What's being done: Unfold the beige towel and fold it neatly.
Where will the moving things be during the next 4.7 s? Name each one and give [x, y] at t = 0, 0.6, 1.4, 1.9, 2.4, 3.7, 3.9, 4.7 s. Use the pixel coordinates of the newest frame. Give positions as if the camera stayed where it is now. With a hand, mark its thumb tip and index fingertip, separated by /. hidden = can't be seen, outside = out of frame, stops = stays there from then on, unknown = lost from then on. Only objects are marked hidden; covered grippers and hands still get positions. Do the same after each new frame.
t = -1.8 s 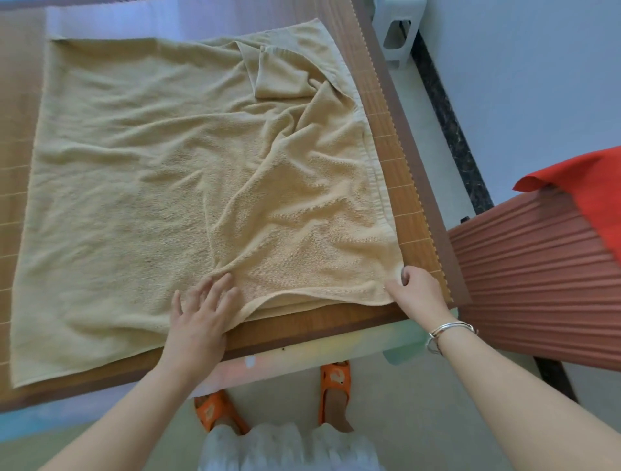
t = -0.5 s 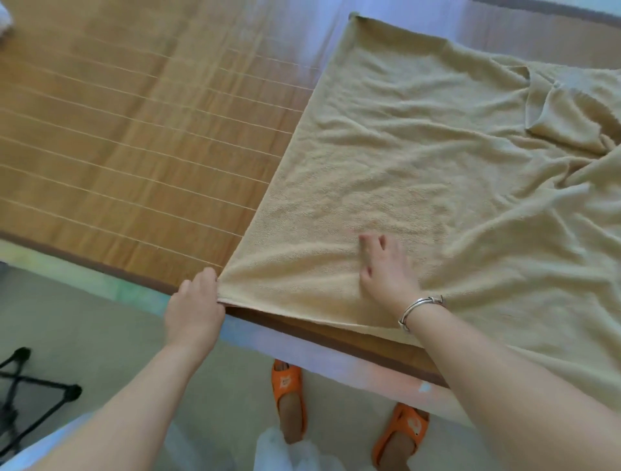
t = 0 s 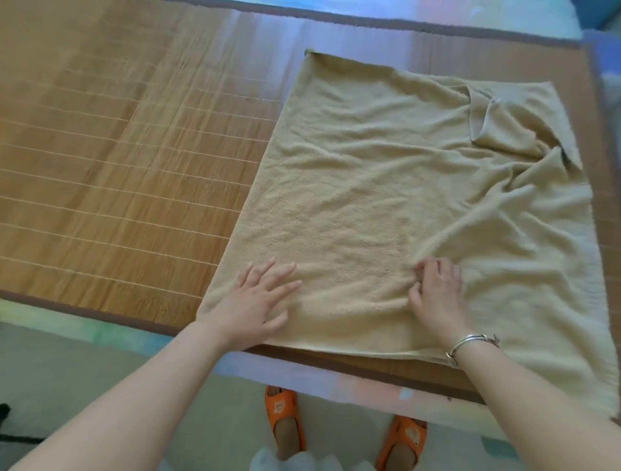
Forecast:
beige towel: [412, 209] [426, 203] [448, 184] [448, 160] [447, 163] [418, 150] [412, 147] [407, 135]
left hand: [288, 309]/[304, 277] [456, 241]/[458, 216] [465, 149]/[473, 130] [468, 108]/[480, 100] [467, 77]/[458, 83] [363, 43]/[369, 44] [359, 70]/[361, 62] [326, 54]/[324, 54]
right hand: [419, 284]/[421, 268] [562, 258]/[562, 243] [544, 125]/[528, 126] [543, 103]/[537, 103] [554, 97]/[559, 102] [444, 79]/[438, 67] [442, 80]/[438, 65] [441, 81]/[435, 62]

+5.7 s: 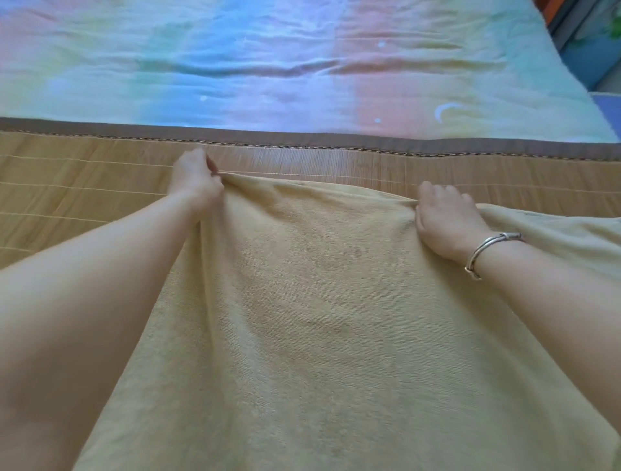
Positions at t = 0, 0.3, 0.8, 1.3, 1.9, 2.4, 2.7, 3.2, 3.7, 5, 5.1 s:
beige towel: [349, 340] [358, 328] [373, 360] [413, 430] outside outside outside outside outside outside outside
left hand: [218, 182]/[213, 162] [235, 192]/[238, 161] [398, 275]/[375, 225] outside/[613, 394] outside/[592, 458] outside outside outside outside/[66, 404] outside outside
right hand: [421, 205]/[423, 200] [419, 209]/[421, 205] [466, 255]/[476, 221] outside outside outside outside unknown

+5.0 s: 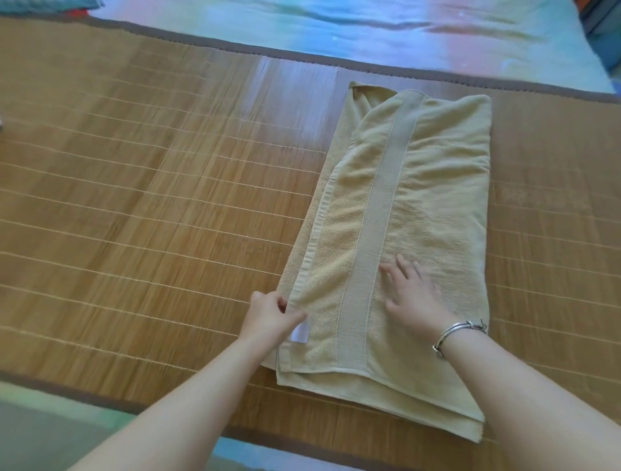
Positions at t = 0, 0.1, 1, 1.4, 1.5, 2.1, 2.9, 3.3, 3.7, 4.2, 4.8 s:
beige towel: [388, 248] [388, 249] [190, 240] [152, 256] [149, 258] [171, 249] [196, 243] [191, 242] [187, 240] [168, 241] [169, 236]
left hand: [304, 311]/[289, 317] [305, 314]/[293, 317] [69, 178]/[67, 154] [105, 223]/[84, 196] [104, 222]/[83, 195] [175, 215]/[155, 191] [279, 212]/[242, 191] [264, 208]/[242, 192] [253, 194]/[249, 195] [226, 217]/[224, 214] [229, 214]/[230, 213]
right hand: [390, 296]/[382, 263] [393, 296]/[383, 259] [120, 243]/[137, 222] [124, 236]/[128, 221] [141, 231]/[145, 221] [309, 224]/[305, 214] [329, 222]/[320, 213] [319, 244]/[307, 251] [299, 237]/[282, 235] [265, 236]/[280, 251] [273, 231]/[271, 255]

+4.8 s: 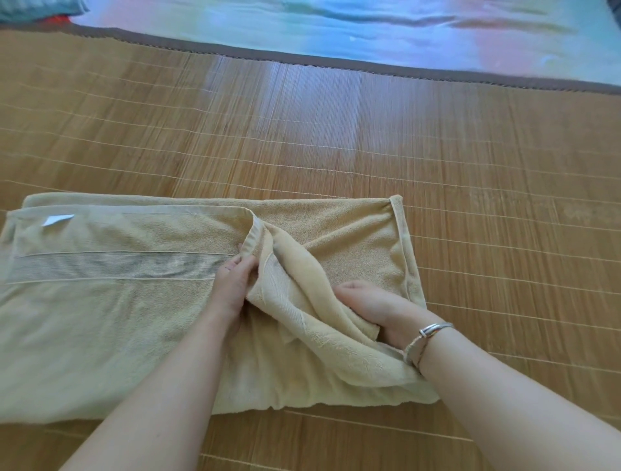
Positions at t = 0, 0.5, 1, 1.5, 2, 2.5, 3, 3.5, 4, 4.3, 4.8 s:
beige towel: [199, 301] [231, 309] [298, 300] [256, 289] [224, 297] [266, 325] [262, 322] [266, 342] [269, 343] [235, 350] [301, 356]
left hand: [264, 261]/[268, 263] [296, 231]/[292, 237] [365, 226]/[354, 208] [354, 258]/[368, 231] [263, 355]/[252, 306] [267, 441]/[278, 364] [135, 422]/[179, 390] [122, 309]/[117, 278] [251, 338]/[235, 294] [329, 344]/[314, 295] [419, 335]/[390, 293]
right hand: [324, 284]/[323, 313] [397, 234]/[396, 198] [411, 212]/[404, 223] [407, 248]/[417, 214] [359, 388]/[323, 326] [434, 392]/[393, 331] [370, 362]/[352, 358] [352, 273]/[345, 255] [392, 322]/[398, 279] [469, 335]/[504, 300] [526, 317]/[504, 313]

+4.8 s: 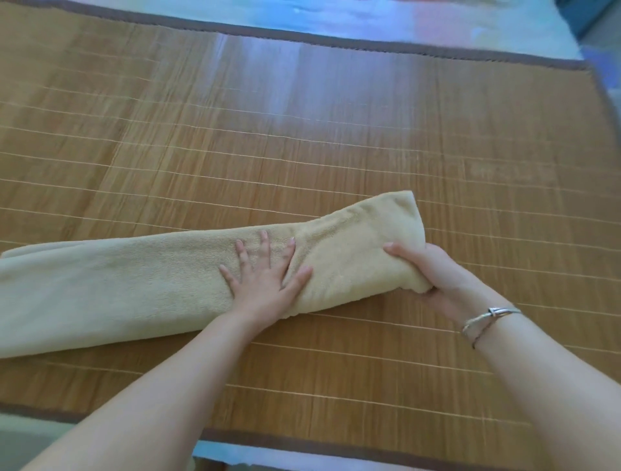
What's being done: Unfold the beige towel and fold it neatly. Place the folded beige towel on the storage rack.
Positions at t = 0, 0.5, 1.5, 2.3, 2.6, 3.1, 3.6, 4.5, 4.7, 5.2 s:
beige towel: [204, 280] [246, 286] [218, 291] [216, 288] [221, 288] [233, 286] [169, 283] hidden hidden hidden
left hand: [313, 265]/[299, 236] [237, 245]/[268, 255] [125, 228]/[108, 205] [108, 215]/[97, 216] [23, 195]/[15, 195] [128, 266]/[95, 262] [10, 252]/[34, 267] unknown
right hand: [386, 240]/[383, 244] [217, 241]/[236, 231] [188, 267]/[208, 236] [203, 257]/[227, 234] [222, 268]/[248, 238] [251, 286]/[315, 297] [156, 272]/[218, 283] unknown

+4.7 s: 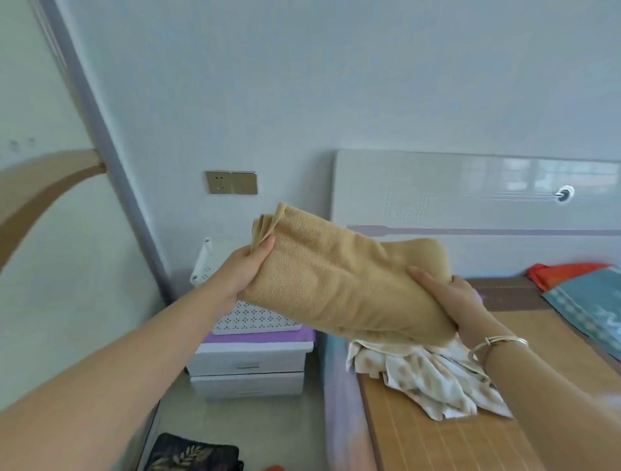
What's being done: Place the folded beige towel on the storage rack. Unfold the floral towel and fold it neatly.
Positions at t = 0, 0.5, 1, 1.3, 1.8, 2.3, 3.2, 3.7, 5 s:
beige towel: [344, 282] [255, 247] [257, 266] [255, 270] [254, 279] [244, 266] [244, 266] [244, 266] hidden
cream and tan floral towel: [432, 377] [432, 377] [432, 377] [432, 377] [432, 377] [432, 377] [445, 369] [448, 357] outside
left hand: [276, 232]/[278, 247] [185, 202]/[193, 216] [202, 230]/[204, 245] [218, 238]/[220, 222] [233, 250]/[233, 236] [292, 245]/[294, 236] [361, 320]/[362, 318] [385, 329]/[381, 306] unknown
right hand: [409, 265]/[427, 278] [287, 219]/[306, 228] [282, 235]/[302, 239] [272, 238]/[280, 225] [260, 249]/[274, 238] [343, 284]/[349, 275] [395, 346]/[396, 340] [408, 313]/[400, 300] unknown

